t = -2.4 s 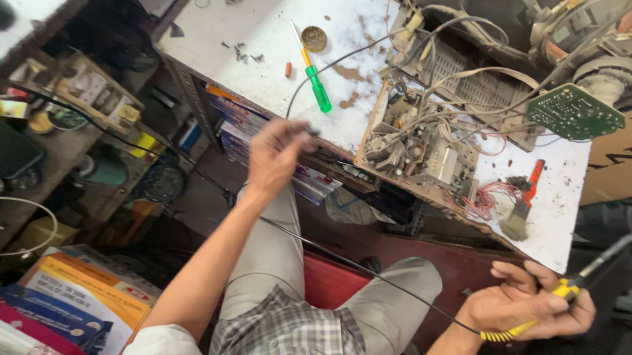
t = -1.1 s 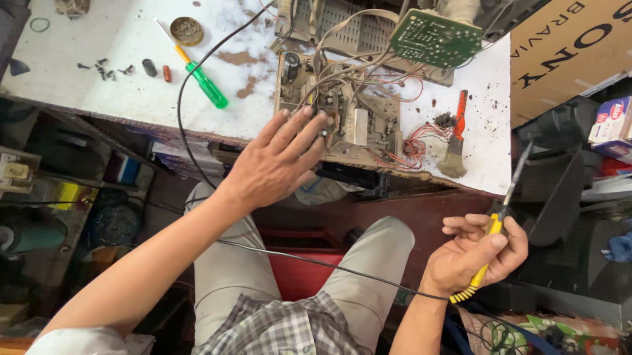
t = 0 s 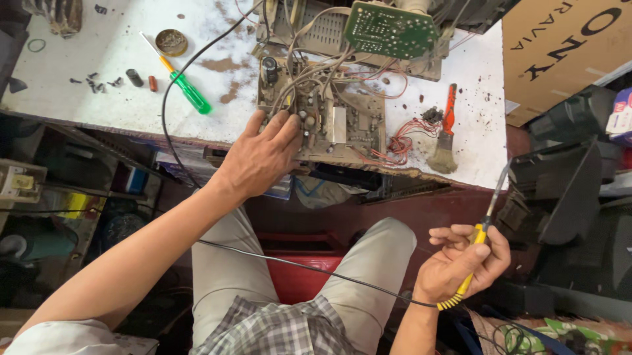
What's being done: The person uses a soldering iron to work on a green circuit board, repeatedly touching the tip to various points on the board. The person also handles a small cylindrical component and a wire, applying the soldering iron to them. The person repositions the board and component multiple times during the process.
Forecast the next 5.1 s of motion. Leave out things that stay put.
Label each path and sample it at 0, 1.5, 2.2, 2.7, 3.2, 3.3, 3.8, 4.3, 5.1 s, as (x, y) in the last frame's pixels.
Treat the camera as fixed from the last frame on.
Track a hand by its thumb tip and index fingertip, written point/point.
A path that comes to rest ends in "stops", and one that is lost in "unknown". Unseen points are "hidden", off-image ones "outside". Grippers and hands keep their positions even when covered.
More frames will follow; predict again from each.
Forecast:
yellow-handled soldering iron: (482, 231) (410, 200) (363, 139) (366, 139) (365, 136) (365, 135) (361, 132) stops
large green circuit board: (322, 112) (317, 82) (319, 83) (320, 85) stops
left hand: (294, 161)/(297, 134) (305, 58)/(307, 45) (308, 54)/(305, 44) (311, 58)/(306, 42) (314, 57)/(304, 44) (314, 57)/(305, 43) (315, 58)/(304, 46) (315, 58)/(308, 46) (313, 60)/(302, 45)
right hand: (488, 250)/(490, 231) (432, 219)/(426, 198) (384, 149)/(374, 137) (388, 146)/(375, 137) (388, 142)/(373, 133) (387, 143)/(373, 132) (381, 143)/(369, 130) stops

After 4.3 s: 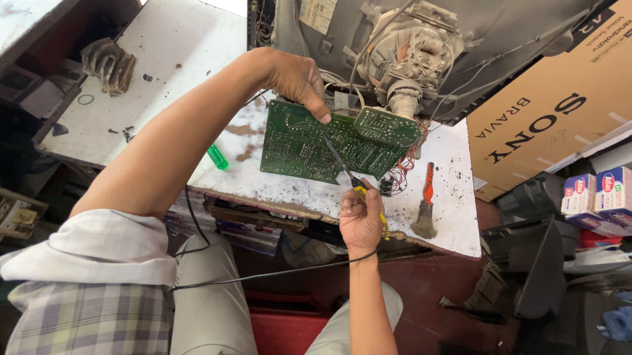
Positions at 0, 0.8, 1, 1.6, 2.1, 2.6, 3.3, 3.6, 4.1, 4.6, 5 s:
yellow-handled soldering iron: (357, 185) (357, 186) (356, 185) (359, 191) (382, 224) (423, 270) (237, 157) (229, 153) (357, 219) (342, 207) (342, 208)
large green circuit board: (326, 145) (326, 146) (325, 145) (326, 144) (325, 144) (333, 138) (345, 150) (344, 155) (328, 150) stops
left hand: (323, 124)/(317, 113) (322, 125)/(312, 111) (322, 125)/(312, 112) (322, 124)/(310, 115) (317, 125)/(304, 109) (359, 145)/(344, 124) (342, 131)/(326, 115) (338, 138)/(326, 127) (324, 134)/(317, 120) stops
right hand: (375, 193)/(364, 183) (375, 193)/(363, 184) (374, 194)/(363, 184) (373, 200)/(368, 190) (400, 231)/(390, 224) (436, 276)/(426, 272) (226, 149)/(229, 146) (213, 147)/(218, 144) (366, 232)/(365, 214) (345, 222)/(352, 208) (345, 224)/(351, 209)

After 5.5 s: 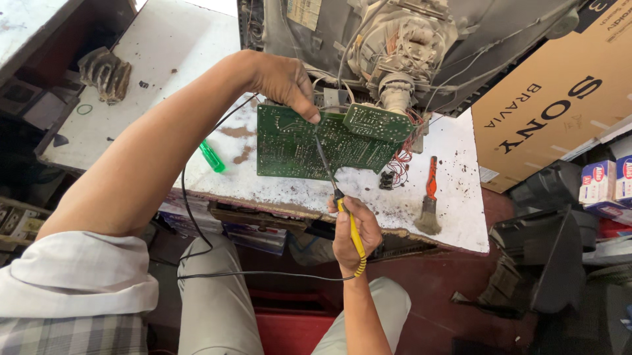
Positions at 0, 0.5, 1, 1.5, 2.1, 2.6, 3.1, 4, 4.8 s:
yellow-handled soldering iron: (340, 199) (339, 200) (341, 199) (348, 190) (347, 190) (342, 199) (348, 206) (398, 238) (350, 195)
right hand: (344, 214)/(348, 201) (343, 215)/(346, 201) (347, 213)/(348, 200) (364, 198)/(355, 188) (359, 200)/(355, 189) (350, 212)/(351, 199) (354, 219)/(355, 206) (412, 250)/(407, 241) (362, 208)/(360, 195)

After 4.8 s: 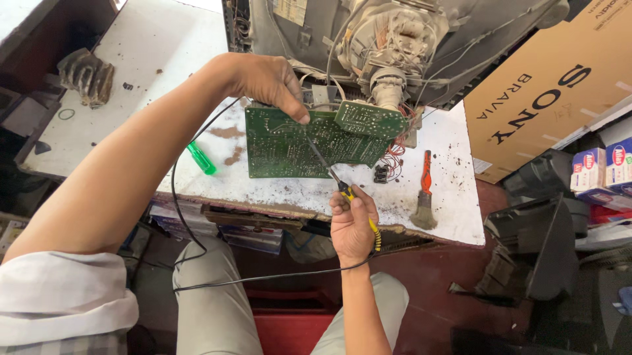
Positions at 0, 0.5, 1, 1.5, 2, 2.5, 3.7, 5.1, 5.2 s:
yellow-handled soldering iron: (345, 189) (343, 191) (344, 191) (351, 202) (391, 240) (330, 201) (330, 203) (361, 228) (384, 245)
right hand: (357, 202)/(355, 189) (360, 199)/(352, 189) (360, 199)/(353, 191) (364, 215)/(361, 203) (408, 248)/(402, 243) (334, 217)/(339, 203) (331, 219)/(339, 206) (371, 241)/(369, 232) (401, 255)/(394, 250)

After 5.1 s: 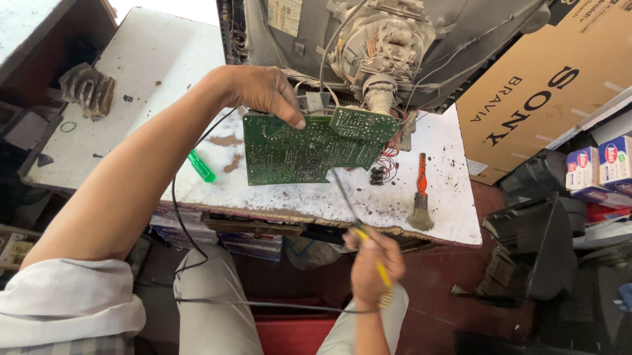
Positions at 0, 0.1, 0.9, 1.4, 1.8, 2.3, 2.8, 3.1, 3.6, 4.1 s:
yellow-handled soldering iron: (359, 230) (383, 246) (364, 229) (334, 202) stops
left hand: (300, 130)/(298, 121) (300, 130)/(298, 121) (298, 134)/(289, 126) (298, 134)/(286, 129) (298, 135)/(291, 127) (299, 135)/(294, 126) stops
right hand: (370, 242)/(368, 234) (400, 255)/(393, 250) (374, 242)/(375, 228) (339, 218)/(344, 204) stops

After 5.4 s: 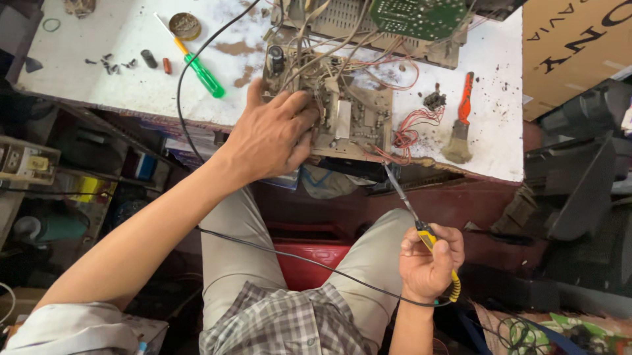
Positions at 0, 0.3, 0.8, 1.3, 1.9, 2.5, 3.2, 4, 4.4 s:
yellow-handled soldering iron: (424, 232) (422, 227) (422, 229) (429, 231) (429, 232) (433, 233) (437, 233) (434, 229) (435, 228)
large green circuit board: (328, 106) (324, 105) (323, 101) (326, 103) (321, 99) (321, 99) (318, 95) (320, 95) (328, 99)
left hand: (305, 140)/(311, 115) (302, 132)/(303, 133) (306, 128)/(300, 133) (307, 130)/(297, 133) (301, 126)/(295, 131) (305, 122)/(300, 124) (300, 119)/(296, 123) (308, 121)/(308, 112) (311, 139)/(312, 115)
right hand: (444, 246)/(436, 230) (442, 240)/(434, 226) (442, 241)/(432, 226) (451, 243)/(439, 228) (452, 243)/(436, 230) (456, 244)/(438, 231) (464, 245)/(441, 232) (459, 241)/(437, 229) (461, 238)/(440, 225)

